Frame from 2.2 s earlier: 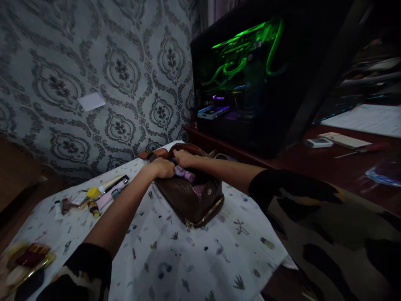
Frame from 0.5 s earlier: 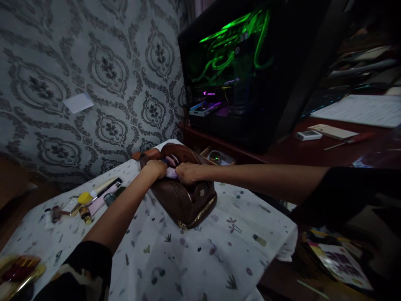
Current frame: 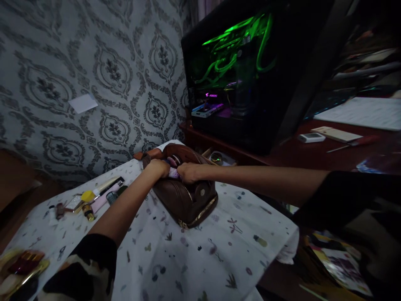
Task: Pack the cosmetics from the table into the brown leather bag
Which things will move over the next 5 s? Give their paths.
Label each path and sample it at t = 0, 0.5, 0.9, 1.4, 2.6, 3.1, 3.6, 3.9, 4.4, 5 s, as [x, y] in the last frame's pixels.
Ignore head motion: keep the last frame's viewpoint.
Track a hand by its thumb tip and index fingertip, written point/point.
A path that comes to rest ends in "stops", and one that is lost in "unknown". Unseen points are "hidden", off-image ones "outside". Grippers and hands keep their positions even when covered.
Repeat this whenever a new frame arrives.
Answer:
glittery square compact with gold trim: [74, 203] [74, 203] [74, 203] [74, 203] [74, 203] [74, 203] [74, 203] [74, 206] [75, 210] [77, 216]
left hand: [170, 174]/[169, 168] [167, 170]/[167, 167] [158, 152]/[162, 154] [160, 153]/[164, 153] [145, 207]/[147, 197] [126, 215]/[124, 203] [108, 212]/[105, 204] [77, 211]/[75, 203] [84, 200]/[82, 194] [74, 208]/[74, 210]

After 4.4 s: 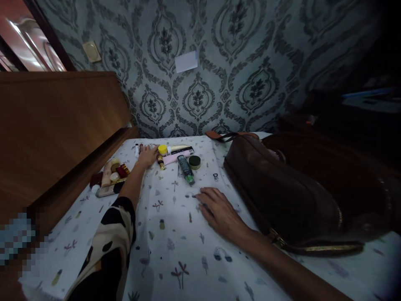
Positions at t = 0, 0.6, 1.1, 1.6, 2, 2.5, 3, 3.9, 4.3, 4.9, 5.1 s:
glittery square compact with gold trim: [152, 155] [152, 160] [155, 171] [152, 171] [152, 171] [152, 171] [152, 171] [161, 176] [164, 180] [177, 193] [195, 203]
left hand: [159, 151]/[158, 146] [152, 153]/[150, 155] [151, 164]/[149, 165] [157, 188]/[145, 171] [184, 204]/[182, 187] [157, 176]/[149, 163] [153, 184]/[140, 172] [168, 181]/[161, 165] [164, 182]/[164, 171] [179, 197]/[180, 185] [193, 213]/[198, 197]
right hand: [202, 204]/[194, 199] [202, 204]/[194, 199] [196, 214]/[189, 203] [202, 236]/[192, 219] [201, 235]/[193, 218] [202, 236]/[193, 218] [202, 236]/[194, 219] [202, 235]/[194, 218] [202, 236]/[193, 219] [204, 232]/[196, 205] [204, 230]/[197, 199]

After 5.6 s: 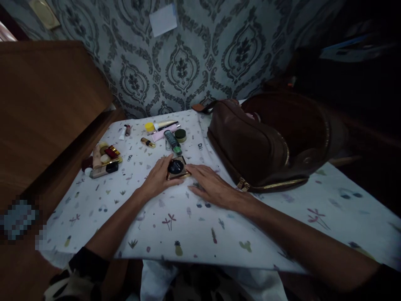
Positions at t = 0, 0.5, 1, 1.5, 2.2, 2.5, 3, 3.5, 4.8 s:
glittery square compact with gold trim: [177, 168] [184, 175] [191, 174] [194, 174] [198, 173] [198, 172] [201, 170] [200, 163] [201, 183]
left hand: [183, 181]/[174, 154] [185, 188]/[181, 158] [185, 181]/[187, 159] [203, 188]/[197, 158] [203, 168]/[197, 152] [200, 167]/[194, 153] [194, 162]/[192, 153] [202, 164]/[195, 154] [259, 141]/[276, 129]
right hand: [190, 186]/[181, 167] [188, 188]/[186, 161] [188, 187]/[191, 161] [189, 187]/[193, 164] [189, 187]/[192, 157] [189, 188]/[191, 157] [188, 185]/[192, 154] [198, 159]/[192, 160] [199, 178]/[202, 175]

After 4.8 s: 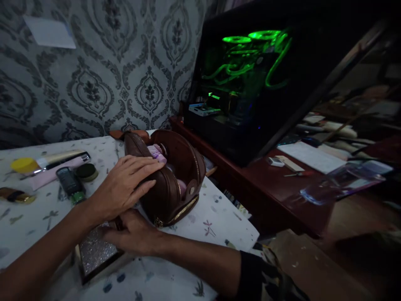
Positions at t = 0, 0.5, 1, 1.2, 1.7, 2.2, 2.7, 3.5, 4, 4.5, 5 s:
glittery square compact with gold trim: [99, 249] [94, 267] [151, 178] [166, 158] [176, 163] [174, 152] [170, 157] [167, 156] [166, 156] [166, 157] [163, 152]
left hand: [154, 179]/[164, 165] [154, 181]/[158, 178] [152, 174]/[151, 180] [153, 179]/[157, 178] [154, 179]/[160, 175] stops
right hand: [100, 238]/[106, 231] [89, 268]/[88, 246] [152, 162]/[149, 153] [168, 149]/[169, 145] [173, 159]/[172, 147] [177, 149]/[168, 138] [173, 153]/[168, 149] [169, 155]/[168, 152] [168, 157]/[166, 153] stops

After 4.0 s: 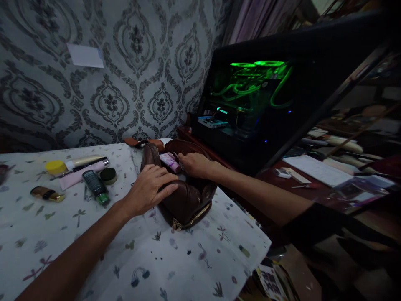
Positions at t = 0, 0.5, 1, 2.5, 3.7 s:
right hand: [184, 165]/[180, 161] [183, 165]/[180, 159] [182, 165]/[179, 160] [172, 167]/[170, 157] [184, 166]/[179, 158]

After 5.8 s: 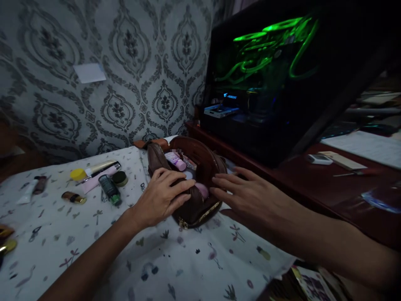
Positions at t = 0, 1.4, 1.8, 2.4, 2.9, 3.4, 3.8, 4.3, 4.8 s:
dark green cosmetic tube: [110, 189] [110, 189] [110, 189] [95, 185] [99, 187] [103, 193] [108, 202] [114, 210] [118, 215]
left hand: [188, 193]/[195, 183] [157, 213]/[165, 192] [124, 204]/[121, 186] [108, 201]/[110, 192] [109, 202]/[112, 198] [118, 206]/[115, 205] [123, 209]/[128, 206] [119, 208]/[115, 200] [100, 197]/[107, 211]
right hand: [224, 200]/[213, 195] [203, 208]/[196, 188] [159, 248]/[156, 246] [130, 228]/[122, 228] [127, 229]/[122, 230] [128, 230]/[122, 230] [123, 239]/[121, 211] [127, 232]/[121, 216] [132, 214]/[129, 210]

